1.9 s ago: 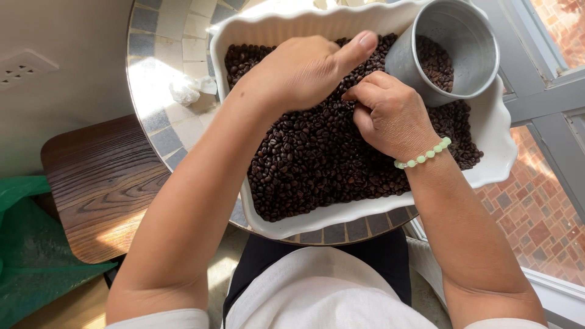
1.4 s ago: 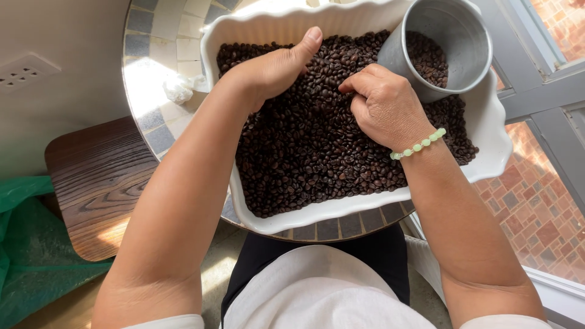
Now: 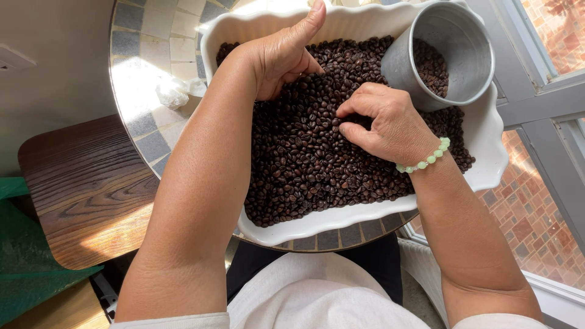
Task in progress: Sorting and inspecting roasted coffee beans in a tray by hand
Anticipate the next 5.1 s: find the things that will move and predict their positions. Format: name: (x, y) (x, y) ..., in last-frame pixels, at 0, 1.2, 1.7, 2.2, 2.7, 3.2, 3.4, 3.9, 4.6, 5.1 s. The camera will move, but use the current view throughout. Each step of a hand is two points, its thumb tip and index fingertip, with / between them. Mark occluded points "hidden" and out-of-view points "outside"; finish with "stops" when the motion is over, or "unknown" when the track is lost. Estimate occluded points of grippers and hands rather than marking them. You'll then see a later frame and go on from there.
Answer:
roasted coffee beans: (320, 146) (329, 136) (331, 135) (330, 134) (331, 135) (328, 138) (328, 138) (325, 138) (323, 136) (318, 124)
left hand: (316, 1)/(325, 89) outside/(331, 76) outside/(329, 68) outside/(321, 66) outside/(315, 59) outside/(323, 70) outside/(321, 69) (304, 3)/(315, 65) (306, 4)/(316, 57) (306, 7)/(314, 67)
right hand: (341, 123)/(340, 118) (372, 97)/(359, 72) (369, 103)/(352, 77) (363, 67)/(337, 31) (339, 97)/(318, 67) (353, 84)/(340, 72) (341, 97)/(336, 91) (328, 95)/(326, 94) (353, 140)/(346, 133) (324, 166)/(311, 144)

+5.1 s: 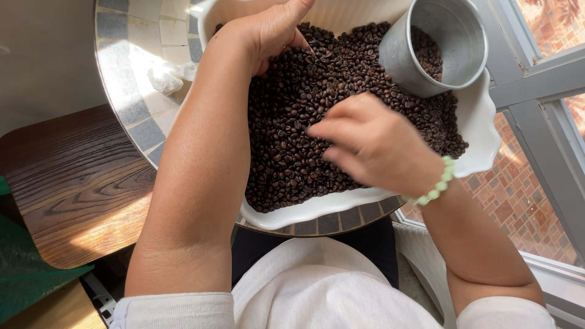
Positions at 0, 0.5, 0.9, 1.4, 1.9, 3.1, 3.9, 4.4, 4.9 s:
roasted coffee beans: (320, 108) (333, 100) (315, 121) (304, 127) (335, 103) (319, 117) (327, 115) (327, 119) (331, 113)
left hand: outside/(312, 51) outside/(310, 58) outside/(305, 59) outside/(311, 57) outside/(308, 48) (302, 14)/(310, 50) (298, 47)/(275, 40) unknown
right hand: (326, 151)/(313, 128) (301, 156)/(306, 160) (335, 95)/(329, 93) (298, 99)/(285, 100) (282, 171)/(288, 172) (346, 132)/(349, 123) (353, 162)/(347, 155) (332, 189)/(313, 191) (304, 195)/(270, 193)

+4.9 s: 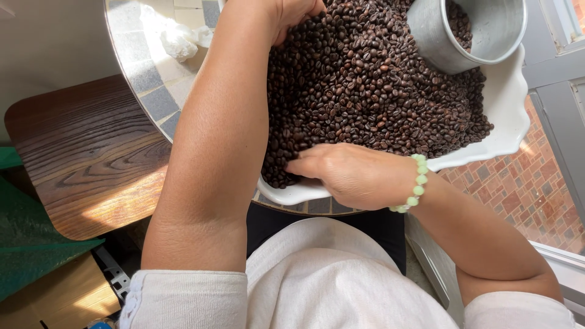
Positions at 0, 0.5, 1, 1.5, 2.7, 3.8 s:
roasted coffee beans: (352, 87) (346, 98) (353, 85) (354, 84) (347, 91) (347, 92)
left hand: (314, 18)/(288, 3) outside/(324, 26) (324, 15)/(295, 10) outside/(332, 20) outside/(322, 27) outside/(340, 40)
right hand: (320, 174)/(285, 170) (355, 102)/(321, 66) (378, 144)/(357, 140) (362, 161)/(337, 157) (395, 109)/(381, 78) (376, 121)/(380, 87)

